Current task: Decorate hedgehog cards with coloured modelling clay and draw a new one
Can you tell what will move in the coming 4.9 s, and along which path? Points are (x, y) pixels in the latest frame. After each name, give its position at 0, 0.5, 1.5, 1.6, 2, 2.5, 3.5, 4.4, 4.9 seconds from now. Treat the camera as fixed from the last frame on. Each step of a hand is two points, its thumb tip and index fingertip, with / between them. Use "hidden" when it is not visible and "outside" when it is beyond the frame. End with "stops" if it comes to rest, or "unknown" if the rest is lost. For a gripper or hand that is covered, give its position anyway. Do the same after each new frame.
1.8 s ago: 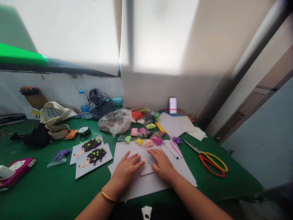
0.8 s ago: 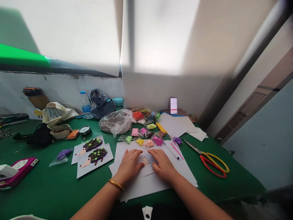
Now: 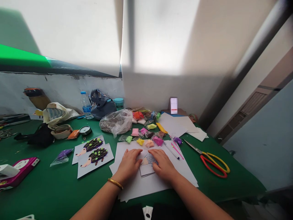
left hand: (140, 160)/(143, 151) (140, 160)/(143, 152) (140, 162)/(143, 153) (140, 162)/(143, 153) (140, 162)/(143, 153) (140, 162)/(143, 153) (141, 161)/(145, 159) stops
right hand: (155, 164)/(148, 151) (155, 164)/(148, 151) (156, 167)/(147, 164) (155, 167)/(147, 165) (155, 167)/(145, 162) (154, 167)/(145, 160) (154, 165)/(145, 158) (155, 164)/(146, 158) (155, 166)/(146, 161)

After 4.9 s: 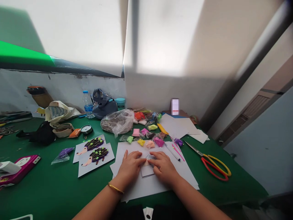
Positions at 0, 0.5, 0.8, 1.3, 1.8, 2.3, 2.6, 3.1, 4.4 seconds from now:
small bag of brown clay: (168, 138) (168, 138) (168, 138) (168, 138) (165, 136) (162, 134) (150, 146) (149, 149) (147, 151)
left hand: (140, 163)/(147, 161) (140, 164)/(148, 161) (139, 164)/(148, 160) (139, 163)/(148, 155) (146, 166)/(145, 153) (140, 157)/(141, 151) (145, 148)/(145, 148) (144, 146)/(142, 147) (147, 149)/(142, 152)
right hand: (156, 167)/(146, 162) (155, 170)/(146, 166) (164, 157)/(158, 148) (162, 158)/(156, 152) (165, 139)/(160, 135) (164, 136)/(161, 134) (153, 150)/(149, 143) (149, 154)/(147, 146) (147, 156)/(143, 146)

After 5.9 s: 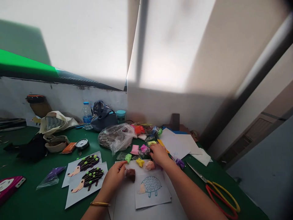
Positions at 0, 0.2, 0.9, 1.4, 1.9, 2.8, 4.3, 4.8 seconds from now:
small bag of brown clay: (130, 175) (130, 184) hidden hidden hidden hidden hidden hidden
small bag of black clay: (151, 151) (153, 154) (155, 184) (155, 187) (154, 178) (151, 166) (153, 167) (163, 153)
tiny black clay ball: hidden hidden hidden hidden hidden hidden (148, 172) (140, 168)
left hand: (124, 166)/(127, 163) (123, 166)/(126, 163) (149, 180)/(148, 179) (153, 191)/(148, 181) (151, 181)/(152, 179) (146, 167)/(147, 170) (148, 172)/(144, 173) (141, 166)/(139, 171)
right hand: (151, 153)/(150, 151) (154, 156)/(150, 149) (156, 184)/(150, 175) (157, 185)/(151, 178) (157, 178)/(150, 172) (154, 171)/(150, 165) (156, 173)/(152, 165) (167, 156)/(163, 153)

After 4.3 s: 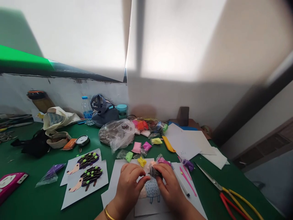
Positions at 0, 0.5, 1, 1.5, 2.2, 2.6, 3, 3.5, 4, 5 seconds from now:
white card with blue hedgehog drawing: (152, 193) (152, 193) (152, 193) (152, 193) (153, 186) stops
small bag of black clay: (154, 172) (168, 154) (169, 155) stops
tiny black clay ball: (148, 176) (139, 172) (139, 171) hidden hidden hidden hidden hidden hidden hidden
left hand: (149, 176)/(144, 177) (140, 170)/(138, 174) (138, 170)/(141, 173) (138, 179)/(140, 180) (140, 170)/(141, 172) (140, 169)/(143, 172) (138, 171)/(141, 171) (138, 175)/(140, 177) (140, 177)/(144, 178) (143, 180)/(144, 184)
right hand: (158, 177)/(153, 168) (172, 156)/(167, 152) (164, 164)/(157, 157) (161, 183)/(151, 173) (162, 167)/(158, 168) (164, 167)/(162, 170) (166, 170)/(160, 169) (165, 172)/(160, 171) stops

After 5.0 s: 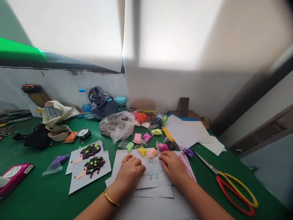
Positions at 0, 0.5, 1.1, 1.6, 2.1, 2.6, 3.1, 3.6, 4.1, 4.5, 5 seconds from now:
small bag of brown clay: hidden hidden hidden (132, 162) (131, 157) (135, 157) (137, 157) (152, 159) (152, 162) stops
left hand: (143, 167)/(145, 171) (139, 170)/(146, 171) (137, 169)/(145, 172) (132, 166)/(134, 157) (132, 161)/(133, 153) (136, 162)/(138, 150) (135, 154)/(133, 145) (150, 160)/(148, 152) (151, 162)/(153, 161) (150, 162)/(148, 165) (148, 160)/(149, 162)
right hand: (163, 159)/(159, 160) (164, 160)/(159, 159) (163, 160)/(159, 159) (162, 160)/(157, 160) (160, 155)/(155, 151) (161, 155)/(158, 155) (149, 165)/(148, 151) (152, 163)/(151, 160) (151, 164)/(151, 163) (150, 167)/(148, 160) (151, 166)/(147, 156)

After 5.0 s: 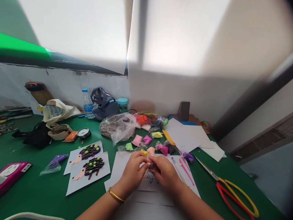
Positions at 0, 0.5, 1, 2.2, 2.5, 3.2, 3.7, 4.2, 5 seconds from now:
small bag of brown clay: (152, 166) (159, 151) (161, 149) (163, 149) stops
small bag of magenta clay: (163, 149) (163, 149) (161, 139) stops
tiny brown clay ball: hidden (136, 161) (141, 157) (138, 165) (139, 173) (139, 175) stops
left hand: (148, 163)/(150, 165) (136, 151)/(137, 160) (141, 158)/(143, 154) (138, 161)/(139, 166) (136, 173)/(140, 174) (136, 175)/(141, 172) (137, 176)/(142, 176) (137, 188)/(144, 164) (142, 202)/(145, 173)
right hand: (151, 169)/(148, 158) (164, 157)/(158, 147) (168, 153)/(160, 140) (167, 167)/(159, 163) (167, 167)/(159, 163) (166, 166)/(159, 163) (166, 166)/(159, 164) (173, 162)/(166, 156) (188, 167)/(185, 166)

